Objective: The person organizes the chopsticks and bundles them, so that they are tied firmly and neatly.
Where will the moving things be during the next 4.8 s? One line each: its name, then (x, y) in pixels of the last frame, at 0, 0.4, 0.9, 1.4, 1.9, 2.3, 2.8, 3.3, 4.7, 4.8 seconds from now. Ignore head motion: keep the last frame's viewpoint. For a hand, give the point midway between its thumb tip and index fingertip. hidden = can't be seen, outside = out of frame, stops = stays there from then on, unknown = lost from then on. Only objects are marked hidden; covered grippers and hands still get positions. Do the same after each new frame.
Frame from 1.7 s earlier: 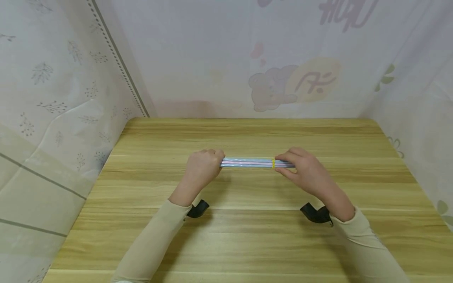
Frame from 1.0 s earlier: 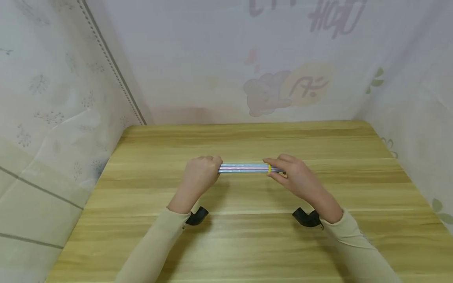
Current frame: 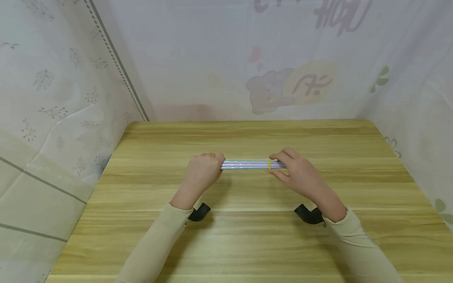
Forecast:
yellow rubber band: (269, 165) (269, 167) (268, 167) (267, 168) (268, 166) (267, 167) (264, 167) stops
left hand: (209, 165) (209, 166) (210, 166) (211, 167) (211, 166) (211, 166) (211, 167) (216, 166) stops
right hand: (264, 167) (264, 169) (259, 170) (253, 168) (255, 165) (264, 171) (253, 169) (247, 168) stops

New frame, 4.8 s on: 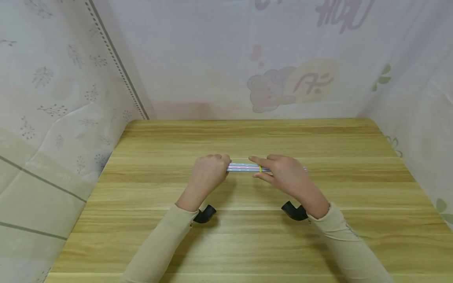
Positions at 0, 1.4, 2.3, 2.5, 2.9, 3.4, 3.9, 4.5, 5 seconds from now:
right hand: (246, 169) (250, 166) (248, 164) (254, 166) (253, 169) (247, 168) (244, 165) (249, 167) (258, 170)

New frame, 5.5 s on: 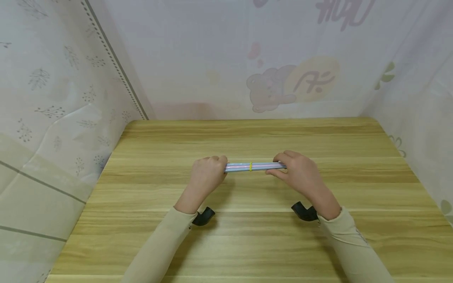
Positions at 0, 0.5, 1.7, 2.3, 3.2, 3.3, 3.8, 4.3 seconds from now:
bundle of pastel chopsticks: (251, 167) (250, 167) (247, 170) (247, 173) (247, 177) stops
yellow rubber band: (251, 167) (250, 167) (247, 170) (246, 173) (247, 177) stops
left hand: (215, 168) (220, 171) (221, 175) (221, 176) (222, 180) stops
right hand: (266, 170) (266, 171) (264, 172) (262, 176) (261, 179) stops

